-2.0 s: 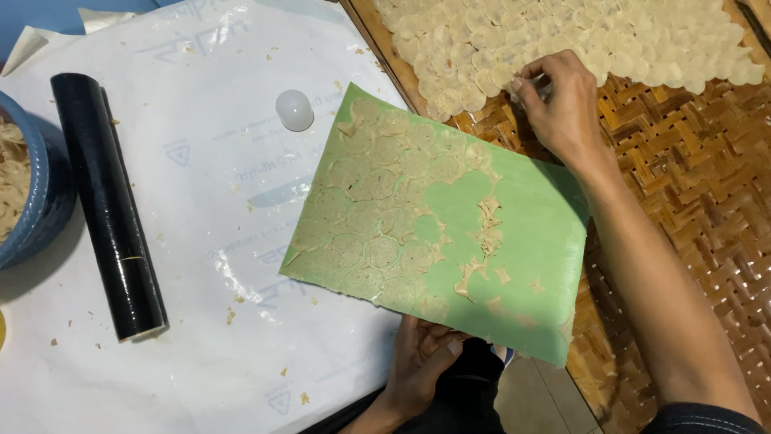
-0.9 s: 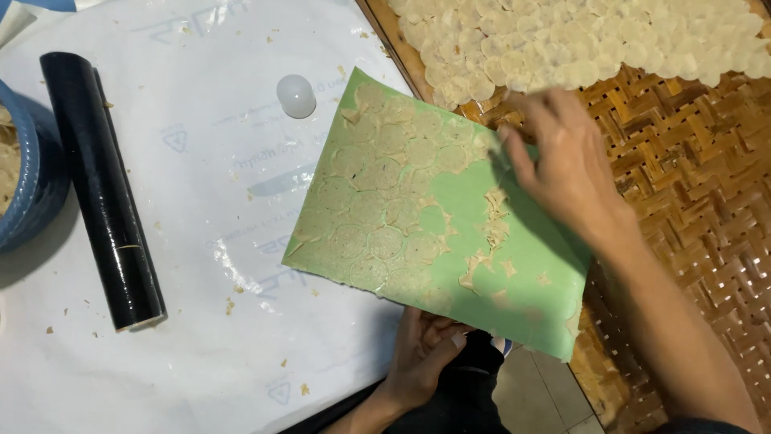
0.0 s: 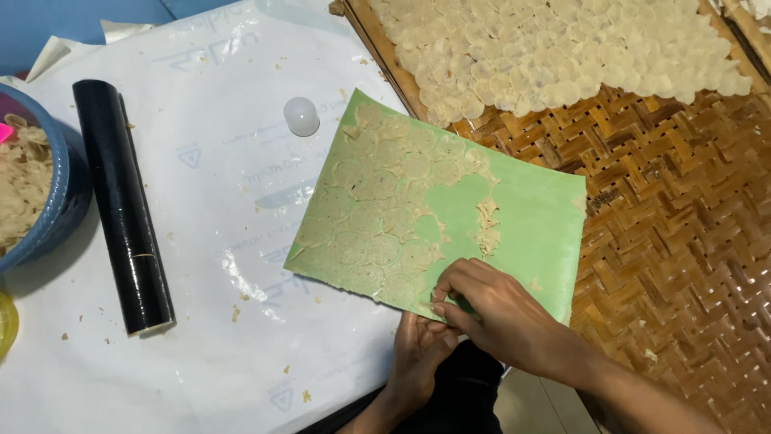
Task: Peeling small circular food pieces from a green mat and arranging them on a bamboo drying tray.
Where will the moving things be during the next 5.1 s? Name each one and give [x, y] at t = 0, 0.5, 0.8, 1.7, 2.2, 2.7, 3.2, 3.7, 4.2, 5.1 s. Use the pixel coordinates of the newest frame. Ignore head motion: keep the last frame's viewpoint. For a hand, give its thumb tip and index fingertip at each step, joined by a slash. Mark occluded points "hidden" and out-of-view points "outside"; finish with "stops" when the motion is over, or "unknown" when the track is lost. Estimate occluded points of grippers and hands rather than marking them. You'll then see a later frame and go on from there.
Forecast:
green mat: [441, 222] [435, 224] [436, 216] [436, 212] [437, 216] [435, 214] [431, 226] [421, 238] [419, 241] [424, 228]
round dough piece: [431, 298] [486, 138] [489, 117] hidden hidden hidden hidden hidden hidden hidden
round dough piece: hidden hidden hidden [415, 240] [410, 242] [410, 236] [438, 207] [445, 142] [447, 132] [435, 138]
left hand: [451, 342]/[447, 299] [446, 321]/[446, 297] [443, 308]/[442, 282] [445, 310]/[442, 281] [446, 311]/[444, 278] [446, 310]/[444, 281] [435, 323]/[432, 289] [426, 332]/[424, 300] [428, 334]/[424, 300] [429, 324]/[425, 303]
right hand: [441, 311]/[445, 304] [496, 142]/[498, 134] [497, 116]/[502, 113] [438, 235]/[434, 220] [420, 244]/[421, 233] [417, 242]/[421, 235] [449, 201]/[445, 194] [452, 134]/[454, 132] [458, 122]/[463, 122] [394, 310]/[372, 289]

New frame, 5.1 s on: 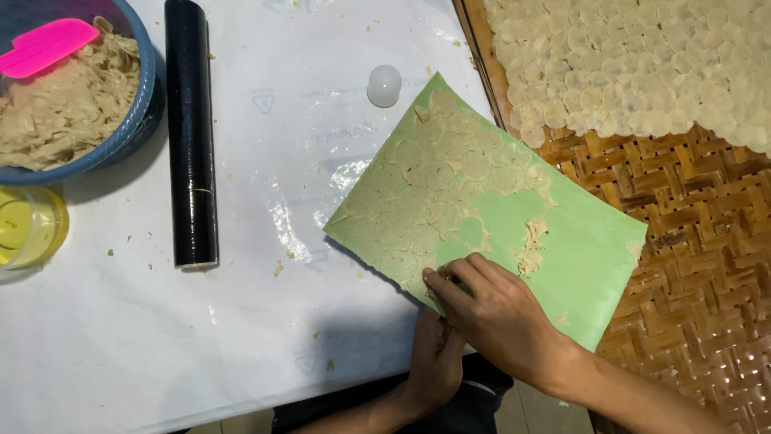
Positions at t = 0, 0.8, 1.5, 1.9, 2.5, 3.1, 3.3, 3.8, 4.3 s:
round dough piece: [419, 278] [429, 283] [549, 148] [554, 132] hidden hidden hidden hidden hidden
round dough piece: hidden hidden hidden hidden [422, 233] [428, 230] [426, 230] [428, 235] [448, 240]
right hand: [443, 302]/[427, 275] [432, 297]/[437, 292] [555, 149]/[562, 148] [563, 130]/[568, 127] [435, 243]/[433, 225] [435, 232]/[441, 227] [434, 233]/[440, 231] [430, 242]/[434, 238] [471, 243]/[465, 232]

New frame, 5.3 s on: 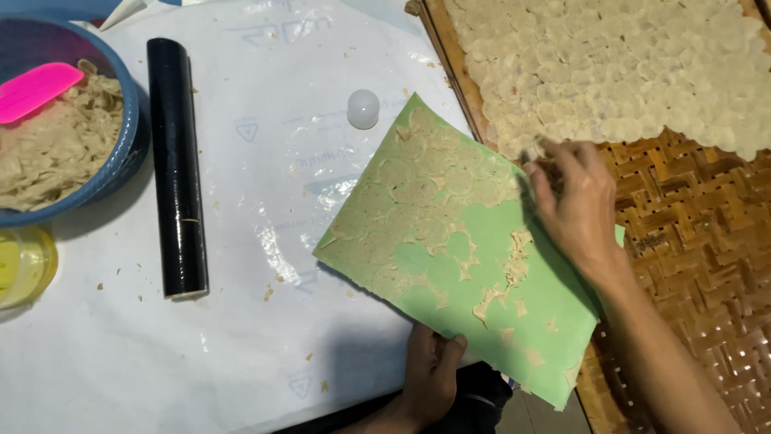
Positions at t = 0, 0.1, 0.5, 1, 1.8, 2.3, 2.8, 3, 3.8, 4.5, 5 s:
round dough piece: hidden hidden [388, 285] [389, 289] [548, 177] [565, 161] [567, 162] [570, 159] [571, 164] hidden hidden
right hand: [529, 171]/[535, 148] [477, 217]/[472, 202] [394, 293]/[391, 279] [397, 293]/[399, 287] [557, 175]/[560, 167] [582, 143]/[589, 138] [580, 163]/[589, 150] [584, 168]/[584, 153] [576, 173]/[590, 169] [590, 190]/[591, 152] [583, 188]/[583, 178]

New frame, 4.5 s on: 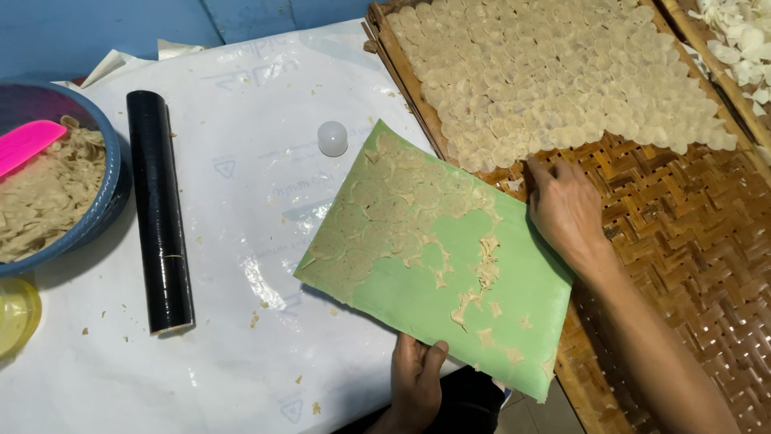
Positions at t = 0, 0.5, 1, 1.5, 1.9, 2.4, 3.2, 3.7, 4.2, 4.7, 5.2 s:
green mat: [436, 258] [435, 257] [436, 258] [426, 258] [408, 257] [409, 258] [410, 259] [412, 258] [411, 269] [443, 263] [455, 251]
small dough scrap: [514, 184] [519, 184] [519, 188] [473, 260] [451, 267] hidden hidden hidden hidden hidden hidden
round dough piece: hidden hidden hidden hidden hidden [429, 208] [432, 202] [439, 210] [515, 187] [555, 163] [572, 166]
left hand: [441, 351]/[439, 313] [441, 350]/[439, 313] [441, 352]/[440, 316] [394, 337]/[397, 297] [385, 327]/[376, 289] [385, 327]/[377, 293] [388, 331]/[384, 297] [389, 331]/[383, 296] [382, 338]/[373, 303] [383, 322]/[383, 280] [384, 255]/[399, 230]
right hand: [542, 188]/[538, 153] [535, 186]/[535, 177] [523, 186]/[531, 198] [495, 278]/[485, 263] [468, 266]/[472, 258] [455, 224]/[441, 203] [443, 210]/[449, 204] [452, 217]/[451, 210] [528, 193]/[527, 184] [555, 166]/[556, 160] [576, 172]/[581, 157]

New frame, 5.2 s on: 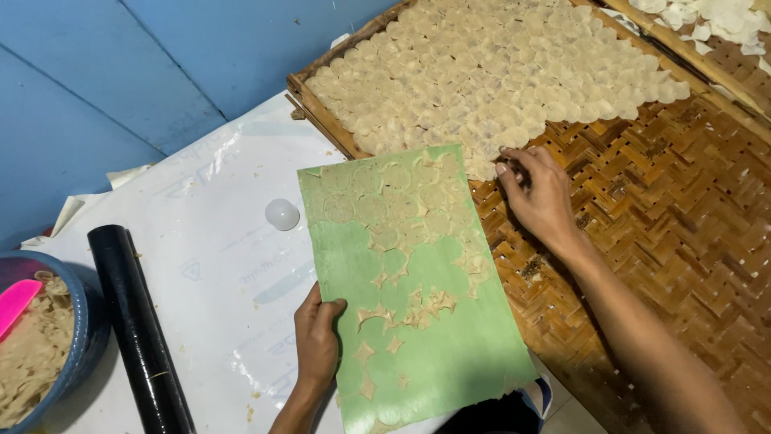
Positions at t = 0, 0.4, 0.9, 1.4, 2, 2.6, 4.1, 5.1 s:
round dough piece: hidden [440, 224] [447, 224] [448, 229] [499, 188] [497, 166] hidden hidden
round dough piece: hidden hidden hidden hidden hidden hidden [492, 213] [528, 151]
right hand: [502, 171]/[504, 154] [459, 230]/[454, 217] [456, 227]/[458, 223] [455, 232]/[456, 227] [510, 185]/[512, 181] [502, 176]/[503, 161] [503, 212]/[504, 204] [531, 158]/[536, 147]

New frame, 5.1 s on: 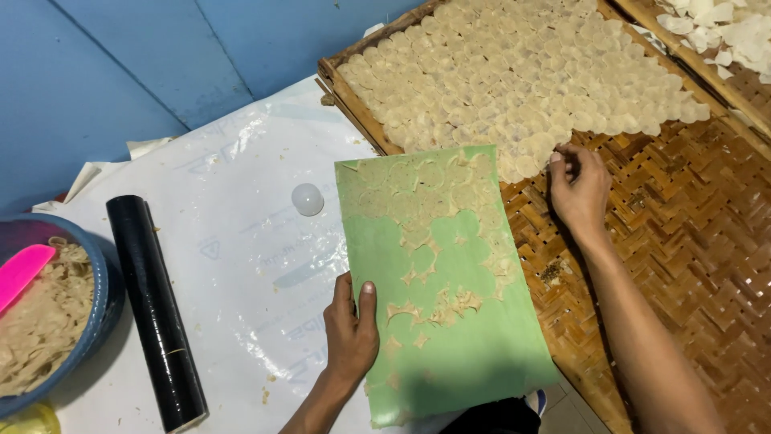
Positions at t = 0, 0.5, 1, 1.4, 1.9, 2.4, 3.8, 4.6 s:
green mat: [435, 281] [427, 276] [421, 279] [416, 282] [416, 295] [425, 282] stops
round dough piece: hidden hidden [440, 189] [444, 197] [446, 206] [461, 193] [560, 151] [555, 154]
right hand: [557, 162]/[562, 151] [509, 200]/[512, 186] [462, 203]/[463, 191] [457, 198]/[467, 194] [460, 198]/[466, 194] [460, 195]/[470, 185] [565, 156]/[569, 146] [444, 224]/[446, 212]

